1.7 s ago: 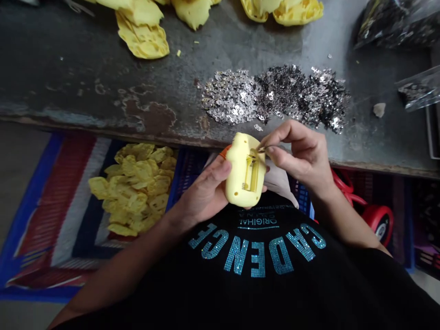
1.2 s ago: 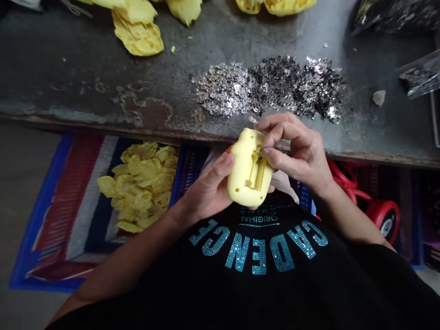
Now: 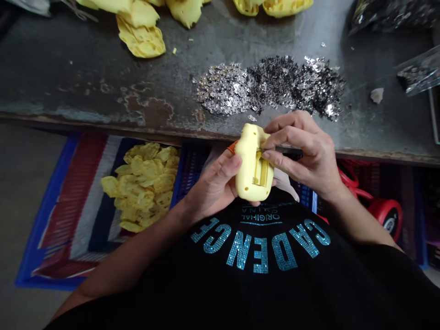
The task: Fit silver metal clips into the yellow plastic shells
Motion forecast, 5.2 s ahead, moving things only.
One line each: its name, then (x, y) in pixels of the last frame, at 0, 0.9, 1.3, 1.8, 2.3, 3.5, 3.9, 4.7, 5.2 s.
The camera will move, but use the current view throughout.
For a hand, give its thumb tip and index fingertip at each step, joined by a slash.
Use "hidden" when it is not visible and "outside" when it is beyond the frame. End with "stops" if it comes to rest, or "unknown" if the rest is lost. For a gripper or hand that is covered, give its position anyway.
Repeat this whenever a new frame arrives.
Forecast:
yellow plastic shell: (254, 163) (255, 162) (257, 161) (253, 159) (179, 140) hidden hidden hidden hidden
yellow plastic shell: (142, 38) (142, 38) (142, 38) (142, 38) (142, 38) (145, 25) (198, 104) (250, 159) (239, 150)
left hand: (241, 150)/(262, 139) (241, 147)/(265, 147) (249, 154)/(260, 143) (250, 166)/(256, 152) (178, 150)/(191, 144) (130, 148)/(126, 133) (189, 109)/(195, 94) (244, 143)/(266, 152) (226, 131)/(258, 144)
right hand: (262, 156)/(263, 153) (279, 125)/(283, 129) (265, 155)/(261, 133) (259, 154)/(260, 126) (187, 134)/(165, 97) (154, 18)/(177, 38) (224, 153)/(224, 145) (295, 121)/(291, 115) (316, 126)/(309, 125)

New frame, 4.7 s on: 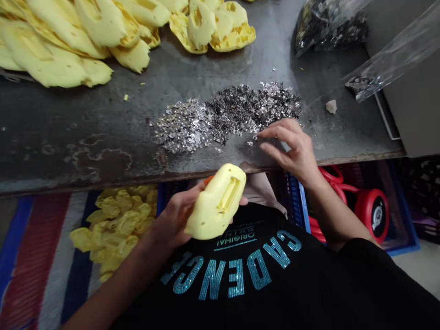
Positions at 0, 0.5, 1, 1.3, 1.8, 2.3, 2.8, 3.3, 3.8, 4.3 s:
yellow plastic shell: (217, 202) (205, 192) (212, 190) (216, 189) (217, 189) (217, 185) (247, 147) (229, 145) stops
silver metal clip: hidden hidden (270, 143) (282, 143) (282, 147) (282, 147) (275, 152) (278, 154) (273, 163) (242, 182)
left hand: (207, 188)/(236, 185) (186, 177)/(226, 179) (193, 175)/(226, 176) (199, 173)/(229, 176) (206, 173)/(233, 175) (219, 180)/(228, 164) (264, 165)/(258, 158) (271, 150)/(268, 154) (267, 159)/(260, 158) (233, 180)/(227, 172)
right hand: (259, 150)/(255, 143) (283, 146)/(277, 145) (271, 144)/(272, 145) (282, 144)/(280, 147) (289, 148)/(284, 144) (285, 150)/(284, 151) (276, 156)/(278, 156) (281, 159)/(279, 163) (275, 168)/(276, 168) (250, 190)/(246, 196)

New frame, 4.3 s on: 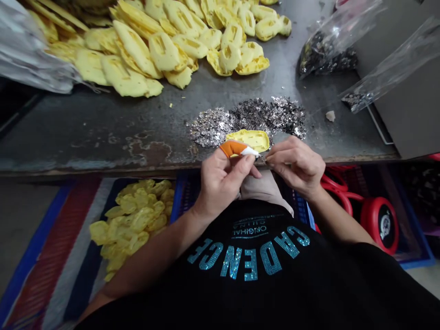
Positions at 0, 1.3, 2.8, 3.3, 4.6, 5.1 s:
yellow plastic shell: (247, 140) (247, 140) (236, 184) (232, 181) (235, 187) (238, 188)
silver metal clip: (262, 159) (266, 175) (252, 156) (250, 157) (248, 162) (247, 166)
left hand: (256, 155)/(249, 154) (259, 166)/(254, 168) (234, 160)/(257, 170) (231, 151)/(255, 165) (233, 160)/(258, 164) (233, 162)/(257, 167)
right hand: (268, 165)/(266, 166) (268, 182)/(269, 179) (258, 165)/(254, 164) (256, 163)/(251, 163) (260, 173)/(244, 162) (261, 173)/(246, 167)

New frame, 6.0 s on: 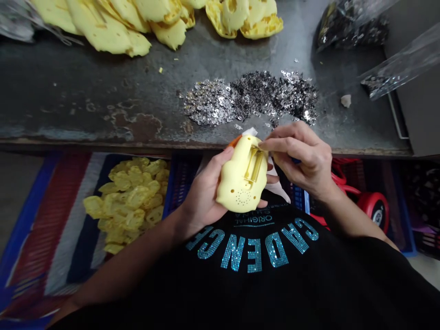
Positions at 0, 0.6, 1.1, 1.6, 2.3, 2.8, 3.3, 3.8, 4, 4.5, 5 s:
yellow plastic shell: (243, 174) (241, 177) (240, 174) (253, 173) (258, 166) (231, 187) (180, 146) (199, 149) (201, 152) (209, 159) (228, 168)
silver metal clip: hidden hidden hidden hidden hidden hidden (239, 128) (243, 128) (243, 130) (241, 137) (239, 147)
left hand: (234, 144)/(261, 151) (237, 148)/(256, 149) (233, 145)/(254, 148) (258, 187)/(251, 142) (262, 183)/(272, 157) (229, 204)/(225, 146) (144, 141)/(194, 127) (168, 137)/(214, 139) (172, 143)/(215, 142) (181, 146)/(225, 145) (211, 151)/(240, 150)
right hand: (271, 150)/(258, 150) (260, 170)/(246, 157) (260, 160)/(252, 132) (258, 160)/(254, 144) (264, 165)/(268, 144) (227, 173)/(227, 172) (244, 132)/(242, 134) (245, 135)/(245, 138) (251, 144)/(254, 147) (256, 145)/(258, 153) (237, 145)/(244, 151)

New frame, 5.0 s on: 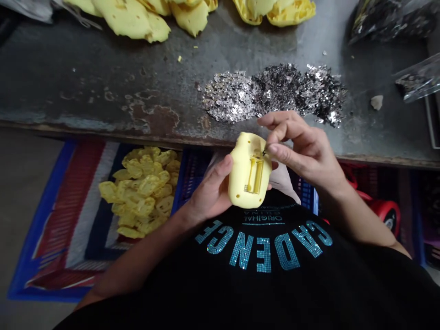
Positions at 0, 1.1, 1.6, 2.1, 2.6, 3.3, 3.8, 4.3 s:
yellow plastic shell: (250, 171) (256, 170) (257, 169) (259, 169) (261, 168) (260, 171) (228, 163) (237, 161)
silver metal clip: (265, 151) (262, 159) (262, 160) (260, 159) hidden hidden (238, 133) (248, 133)
silver metal clip: hidden hidden hidden hidden hidden hidden (285, 115) (276, 130)
left hand: (236, 153)/(261, 151) (253, 157)/(270, 152) (243, 154)/(267, 150) unknown
right hand: (266, 149)/(269, 155) (265, 155)/(266, 160) (265, 158)/(265, 161) (274, 173)/(262, 163) (266, 166)/(262, 137) (260, 159)/(259, 128) (285, 119)/(284, 118) (278, 129)/(275, 130)

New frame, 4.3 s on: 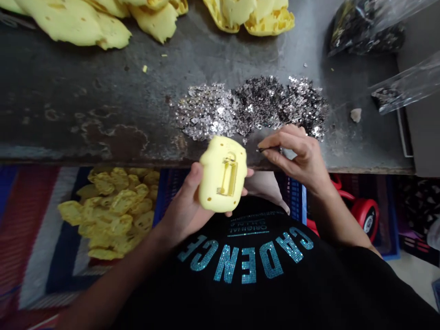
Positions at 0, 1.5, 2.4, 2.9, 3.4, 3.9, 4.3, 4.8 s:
yellow plastic shell: (223, 174) (247, 174) (60, 216) hidden hidden hidden hidden hidden
yellow plastic shell: outside outside outside (158, 57) (194, 164) (233, 177) (233, 174) (247, 177)
silver metal clip: hidden hidden hidden hidden hidden (279, 139) (293, 152) (293, 154)
left hand: (194, 159)/(240, 159) (241, 210)/(238, 168) unknown
right hand: (262, 149)/(259, 149) (244, 189)/(238, 158) (177, 39)/(166, 13) unknown

